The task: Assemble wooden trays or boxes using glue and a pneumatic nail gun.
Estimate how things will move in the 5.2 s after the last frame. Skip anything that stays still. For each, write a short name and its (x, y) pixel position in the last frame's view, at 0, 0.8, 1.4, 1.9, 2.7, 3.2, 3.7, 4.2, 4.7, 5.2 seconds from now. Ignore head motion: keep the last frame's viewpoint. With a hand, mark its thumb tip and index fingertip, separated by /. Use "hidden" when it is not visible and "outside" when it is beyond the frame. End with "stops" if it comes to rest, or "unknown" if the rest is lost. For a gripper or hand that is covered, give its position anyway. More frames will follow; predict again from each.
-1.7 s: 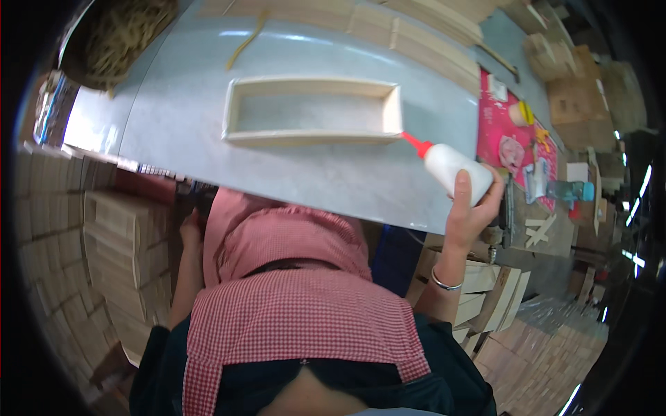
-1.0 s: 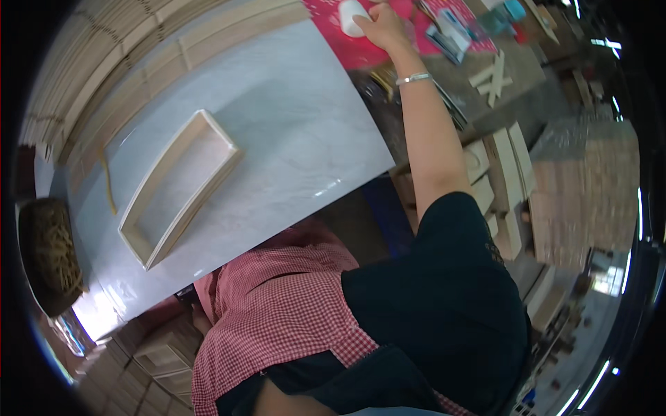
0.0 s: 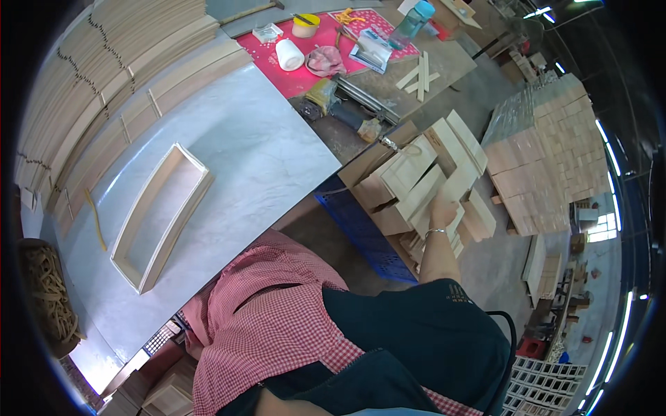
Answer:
thin wooden base panel: (454, 179) (161, 285) (144, 221) (145, 226) (147, 233) (146, 226) stops
left hand: (170, 315)/(161, 316) (145, 329)/(143, 314) (136, 312)/(132, 309) (149, 291)/(139, 289) (146, 294)/(139, 291) (150, 345)/(129, 319) (166, 351)/(140, 330) (151, 382)/(131, 358) (155, 380)/(133, 357) (170, 363)/(133, 356)
right hand: (434, 186)/(447, 196) (211, 251)/(158, 240) (187, 185)/(139, 173) (190, 183)/(145, 171) (194, 190)/(152, 175) (158, 299)/(141, 296) (156, 317)/(153, 316) (151, 337)/(151, 335) (155, 341)/(153, 342) (156, 341)/(155, 342)

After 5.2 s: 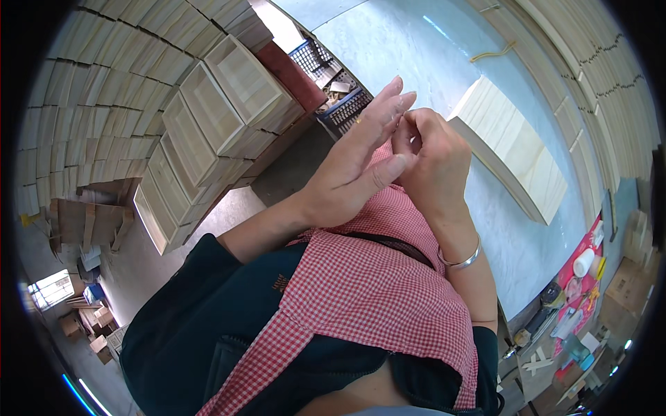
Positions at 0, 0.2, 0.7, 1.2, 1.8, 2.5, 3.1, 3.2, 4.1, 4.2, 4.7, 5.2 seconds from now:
left hand: (399, 156)/(408, 90) (398, 160)/(406, 88) (359, 129)/(374, 70) (289, 82)/(326, 48) (325, 96)/(360, 62) (377, 147)/(397, 114) (372, 146)/(398, 124) (372, 145)/(397, 126) (370, 150)/(401, 98) (369, 148)/(401, 99) (366, 148)/(388, 95) (415, 88)/(438, 47)
right hand: (405, 126)/(409, 128) (413, 128)/(415, 135) (428, 122)/(432, 129) (374, 143)/(381, 147) (381, 121)/(384, 116) (404, 116)/(403, 106) (405, 131)/(406, 131) (406, 131)/(405, 132) (394, 126)/(394, 120) (393, 130)/(395, 126) (413, 129)/(415, 134) (384, 149)/(388, 153)

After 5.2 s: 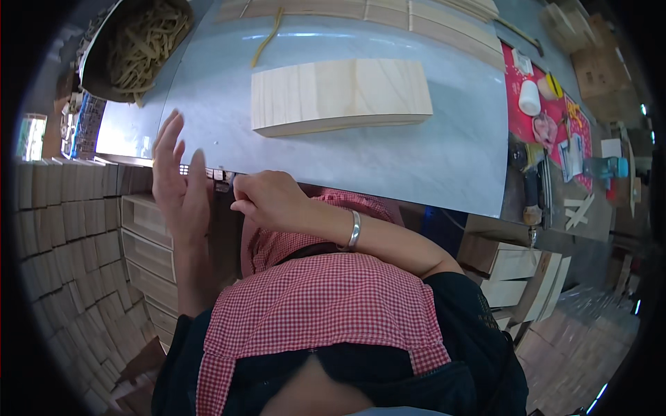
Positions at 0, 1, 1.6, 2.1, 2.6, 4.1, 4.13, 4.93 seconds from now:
rectangular wooden box frame: (341, 124) (338, 120) (334, 118) (334, 112) (333, 112) (338, 123) stops
thin wooden base panel: (341, 92) (335, 96) (336, 97) (342, 92) (341, 92) (328, 95) stops
yellow pneumatic nail gun: (529, 170) (529, 170) (529, 170) (529, 170) (529, 170) (527, 169) (527, 170) (487, 115)
left hand: (199, 155)/(182, 118) (392, 121)/(390, 88) (396, 120)/(391, 88) (394, 122)/(386, 89) (394, 122)/(386, 89) (401, 109)/(394, 82) (401, 108)/(395, 81) (406, 110)/(402, 78)
right hand: (240, 200)/(248, 198) (428, 125)/(432, 127) (431, 124)/(435, 130) (427, 128)/(431, 127) (419, 127)/(423, 118) (519, 180)/(535, 172) (520, 180)/(536, 173) (481, 137)/(491, 132)

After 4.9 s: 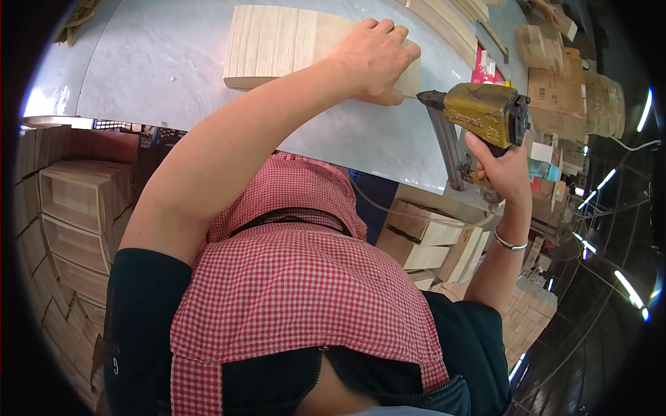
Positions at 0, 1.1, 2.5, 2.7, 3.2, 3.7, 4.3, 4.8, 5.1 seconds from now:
rectangular wooden box frame: (312, 81) (333, 84) (350, 84) (347, 87) (349, 86) (336, 65) (325, 75) (288, 81) (266, 73)
thin wooden base panel: (315, 44) (336, 46) (374, 40) (376, 38) (376, 46) (357, 79) (353, 85) (326, 82) (303, 61)
yellow pneumatic nail gun: (479, 119) (476, 122) (461, 109) (473, 108) (461, 108) (471, 136) (477, 182) (441, 146) (443, 86)
left hand: (395, 85)/(400, 53) (286, 65)/(289, 33) (321, 80)/(324, 30) (329, 82)/(341, 21) (325, 84)/(338, 28) (308, 161)/(296, 93) outside (334, 0)/outside outside
right hand: (471, 137)/(477, 133) (464, 138)/(470, 137) (446, 139)/(452, 116) (450, 146)/(455, 116) (436, 141)/(443, 114) (450, 157)/(460, 131) (459, 195)/(471, 178) (423, 165)/(428, 145) (424, 113)/(429, 99)

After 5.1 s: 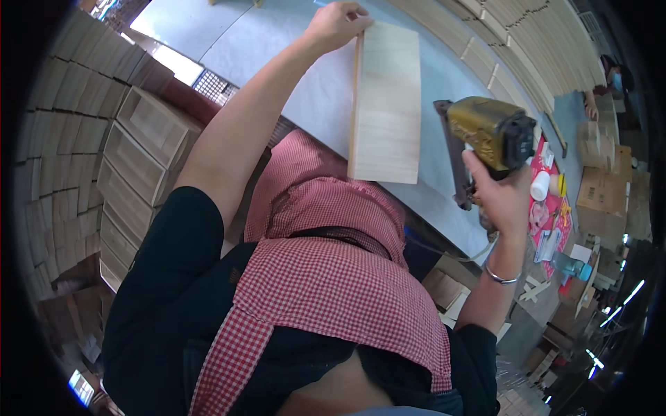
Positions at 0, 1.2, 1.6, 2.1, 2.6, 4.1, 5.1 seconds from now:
rectangular wooden box frame: (357, 104) (353, 80) (352, 83) (353, 82) (355, 84) (385, 114) (405, 118)
thin wooden base panel: (387, 104) (378, 69) (380, 72) (381, 71) (383, 73) (376, 78) (406, 86)
yellow pneumatic nail gun: (485, 137) (452, 143) (458, 145) (469, 145) (466, 125) (508, 152) (489, 139)
left hand: (371, 26)/(361, 16) outside/(315, 1) outside outside/(315, 0) outside/(315, 1) (431, 115)/(425, 84) (381, 97)/(391, 50)
right hand: (470, 162)/(477, 155) (439, 169)/(457, 158) (438, 168)/(457, 157) (452, 170)/(467, 153) (454, 153)/(465, 137) (495, 168)/(501, 169) (478, 160)/(487, 158)

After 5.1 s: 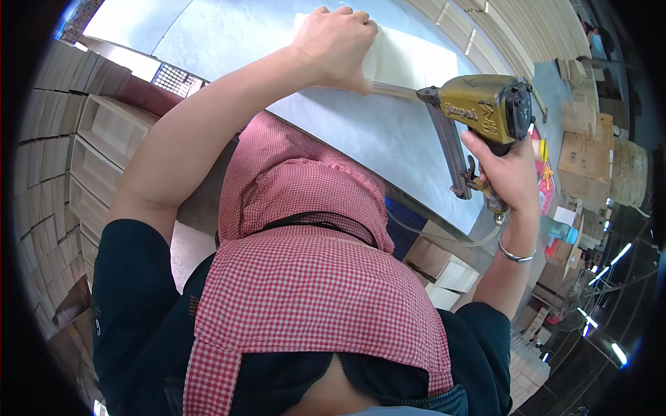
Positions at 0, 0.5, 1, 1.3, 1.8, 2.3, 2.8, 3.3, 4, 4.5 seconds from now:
rectangular wooden box frame: (385, 90) (388, 90) (359, 84) (337, 81) (332, 79) (351, 82) (349, 79) (371, 82) (313, 43) (320, 45)
thin wooden base panel: (385, 57) (390, 56) (374, 51) (361, 44) (358, 42) (350, 30) (345, 30) (374, 48) (317, 44) (322, 49)
yellow pneumatic nail gun: (479, 112) (469, 97) (433, 99) (329, 74) (290, 58) (229, 25) (231, 16) (402, 35) (508, 200) (514, 201)
left hand: (357, 69)/(368, 20) (374, 75)/(369, 36) (304, 79)/(318, 22) (315, 85)/(328, 22) (327, 82)/(335, 24) (326, 88)/(315, 8) (328, 88)/(313, 8) (320, 85)/(307, 8) (240, 4)/(234, 30) (230, 11)/(235, 20)
right hand: (468, 135)/(476, 131) (461, 128)/(470, 126) (450, 130)/(463, 117) (409, 121)/(421, 100) (384, 113)/(403, 87) (384, 80)/(399, 54) (382, 68)/(395, 45) (452, 82)/(464, 72) (503, 211)/(516, 208) (431, 38)/(424, 51)

